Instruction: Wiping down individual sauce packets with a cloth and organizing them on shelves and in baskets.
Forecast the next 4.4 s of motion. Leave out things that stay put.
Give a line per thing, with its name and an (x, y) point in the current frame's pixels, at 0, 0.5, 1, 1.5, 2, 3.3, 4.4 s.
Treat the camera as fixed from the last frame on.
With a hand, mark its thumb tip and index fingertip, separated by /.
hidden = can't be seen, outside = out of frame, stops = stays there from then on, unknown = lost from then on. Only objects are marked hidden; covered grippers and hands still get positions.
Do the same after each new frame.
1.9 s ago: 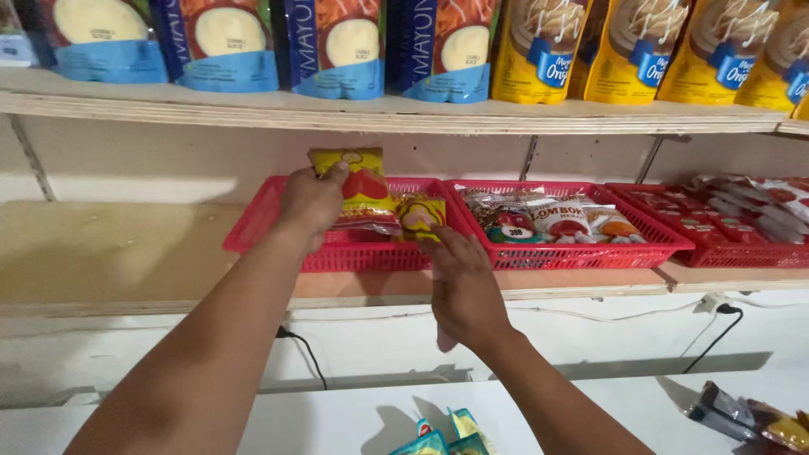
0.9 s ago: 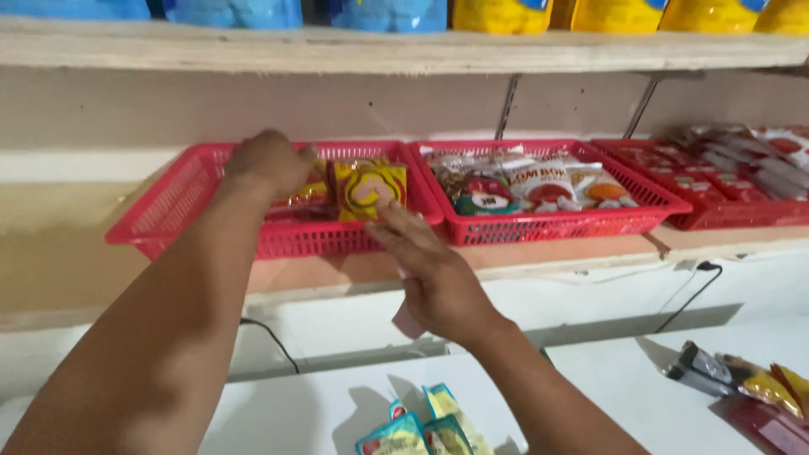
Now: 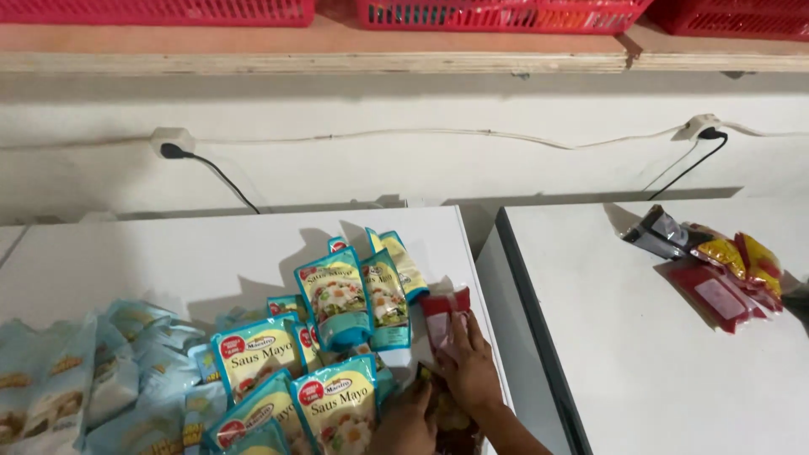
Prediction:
small pink cloth: (422, 329) (416, 415) hidden hidden hidden (291, 303) hidden
yellow tomato sauce packet: (445, 322) (395, 364) (378, 424) (350, 392) (299, 417) (243, 293) outside
left hand: (433, 417)/(426, 379) (389, 343)/(408, 342) (360, 378)/(375, 366) (321, 364)/(324, 344) (341, 389)/(359, 373) (235, 296)/(271, 279) outside
right hand: (441, 354)/(457, 312) (435, 401)/(425, 376) (383, 361)/(377, 331) (374, 370)/(363, 352) (310, 397)/(289, 365) (339, 227)/(283, 255) outside

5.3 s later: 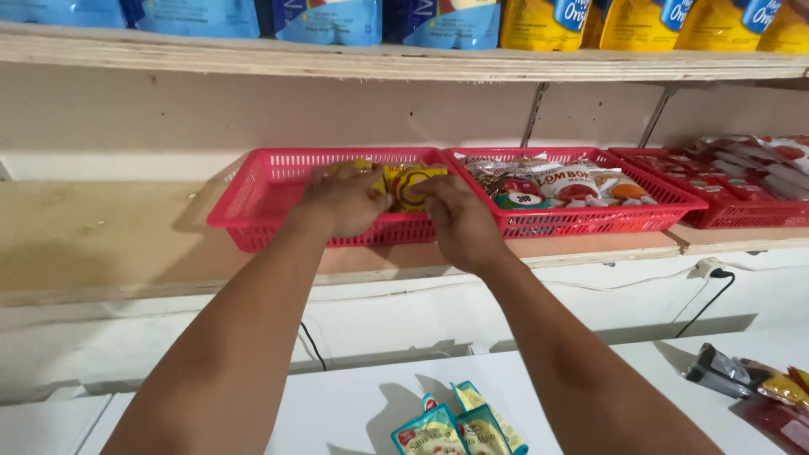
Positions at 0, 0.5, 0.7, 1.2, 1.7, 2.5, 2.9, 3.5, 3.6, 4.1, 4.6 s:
yellow tomato sauce packet: (360, 181) (362, 209) (362, 209) hidden hidden hidden hidden hidden hidden hidden hidden
red-backed tomato sauce packet: (777, 423) (777, 423) (777, 423) (777, 423) (777, 423) (777, 423) (777, 423) (777, 423) (777, 423) (733, 387) (781, 415)
left hand: (389, 198)/(380, 165) outside outside outside outside outside outside outside/(766, 413) outside/(741, 403) (699, 422)/(686, 389) outside/(790, 432)
right hand: (429, 202)/(417, 193) outside outside outside outside outside outside outside outside outside outside

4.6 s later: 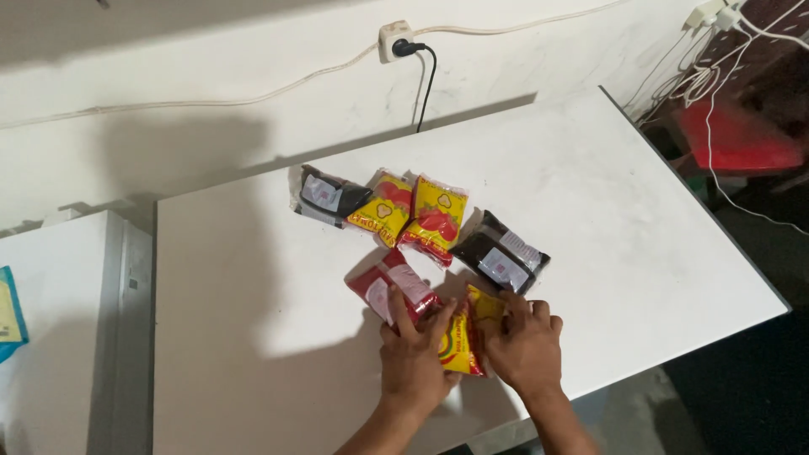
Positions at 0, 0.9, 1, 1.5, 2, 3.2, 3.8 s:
red-backed tomato sauce packet: (392, 291) (338, 305) hidden hidden hidden outside outside
yellow and orange chili sauce packet: (458, 341) (296, 383) (273, 393) (268, 401) outside hidden hidden
yellow tomato sauce packet: (487, 310) (354, 341) (331, 347) (339, 350) (177, 418) outside outside
left hand: (459, 376)/(453, 293) (298, 354)/(320, 339) (284, 348)/(314, 335) (315, 360)/(326, 336) (119, 439)/(150, 390) outside (18, 401)/outside
right hand: (487, 319)/(504, 295) (353, 311)/(364, 324) (348, 323)/(356, 321) (346, 346)/(354, 296) (193, 407)/(200, 349) outside (20, 383)/(30, 359)

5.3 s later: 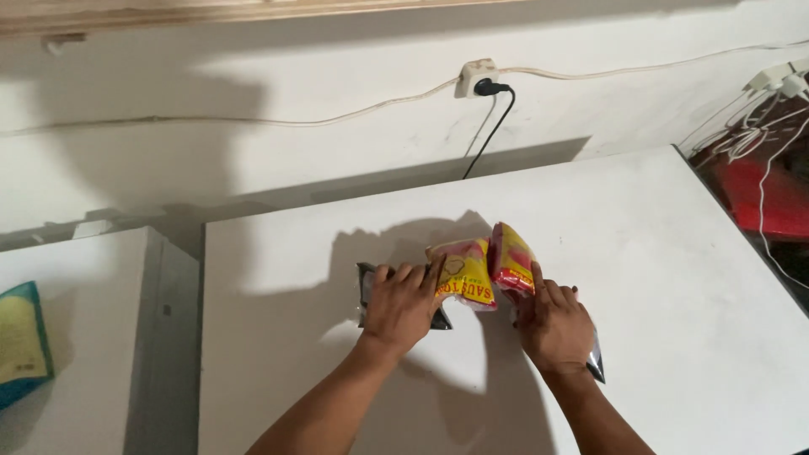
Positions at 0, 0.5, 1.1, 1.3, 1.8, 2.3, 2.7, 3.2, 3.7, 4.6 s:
yellow tomato sauce packet: (460, 272) (362, 321) (132, 395) (29, 429) outside outside outside outside outside hidden
yellow tomato sauce packet: (512, 259) (410, 295) (180, 367) (111, 393) outside outside outside outside outside outside
black soy sauce packet: (398, 298) (306, 386) outside outside outside outside outside outside outside hidden
black soy sauce packet: (575, 341) (429, 365) (239, 445) outside outside outside outside outside outside outside
left hand: (443, 298)/(439, 255) (362, 356)/(334, 321) (131, 442)/(76, 389) outside outside outside outside outside outside outside
right hand: (520, 306)/(537, 259) (426, 337)/(432, 318) (234, 394)/(240, 344) (176, 422)/(186, 364) outside outside outside outside outside outside

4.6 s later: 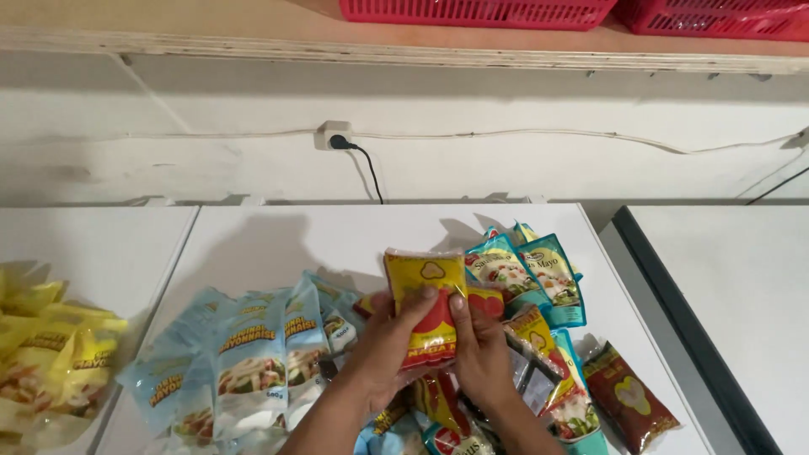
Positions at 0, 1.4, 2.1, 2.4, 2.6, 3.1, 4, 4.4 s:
small pink cloth: hidden hidden (408, 32) (411, 25) (412, 22) (431, 3) (425, 277) (423, 374)
yellow tomato sauce packet: hidden hidden hidden hidden hidden hidden (414, 328) (412, 392)
yellow tomato sauce packet: (427, 307) (401, 13) outside outside outside outside stops
left hand: (416, 281)/(401, 284) (393, 3)/(396, 22) outside outside (359, 13)/outside outside/(391, 31) (404, 287)/(395, 288) (391, 335)/(408, 334)
right hand: (461, 302)/(438, 311) (477, 54)/(467, 6) outside outside outside (442, 4)/outside (435, 298)/(418, 313) (434, 353)/(424, 332)

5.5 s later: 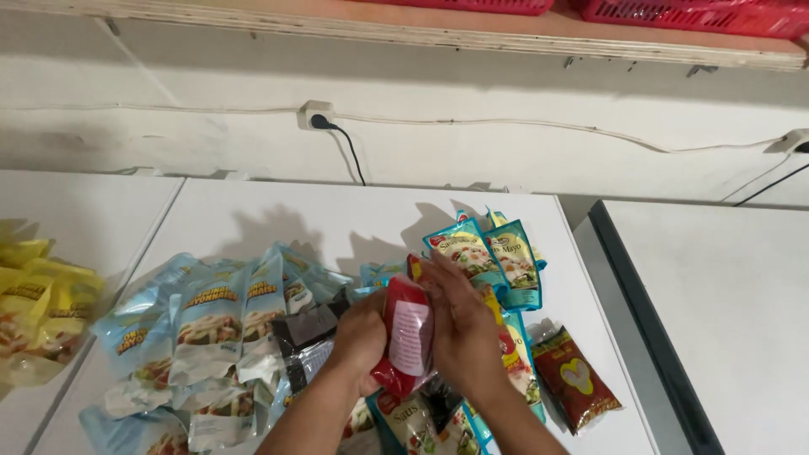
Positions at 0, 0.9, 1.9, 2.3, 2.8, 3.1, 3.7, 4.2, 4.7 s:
small pink cloth: hidden hidden (437, 94) outside outside outside hidden hidden hidden
yellow and orange chili sauce packet: (345, 319) (345, 319) (345, 319) hidden hidden hidden (377, 327) (410, 300) (457, 326)
yellow tomato sauce packet: (406, 335) (376, 310) (371, 68) outside outside outside outside hidden hidden
left hand: (391, 284)/(411, 287) (397, 305)/(408, 300) (388, 54)/(396, 87) outside outside outside (392, 347)/(362, 342) (407, 285)/(412, 270) (458, 346)/(451, 313)
right hand: (435, 291)/(424, 269) (376, 292)/(364, 265) (394, 76)/(413, 46) outside outside outside (410, 307)/(414, 302) (431, 289)/(413, 285) (463, 256)/(455, 240)

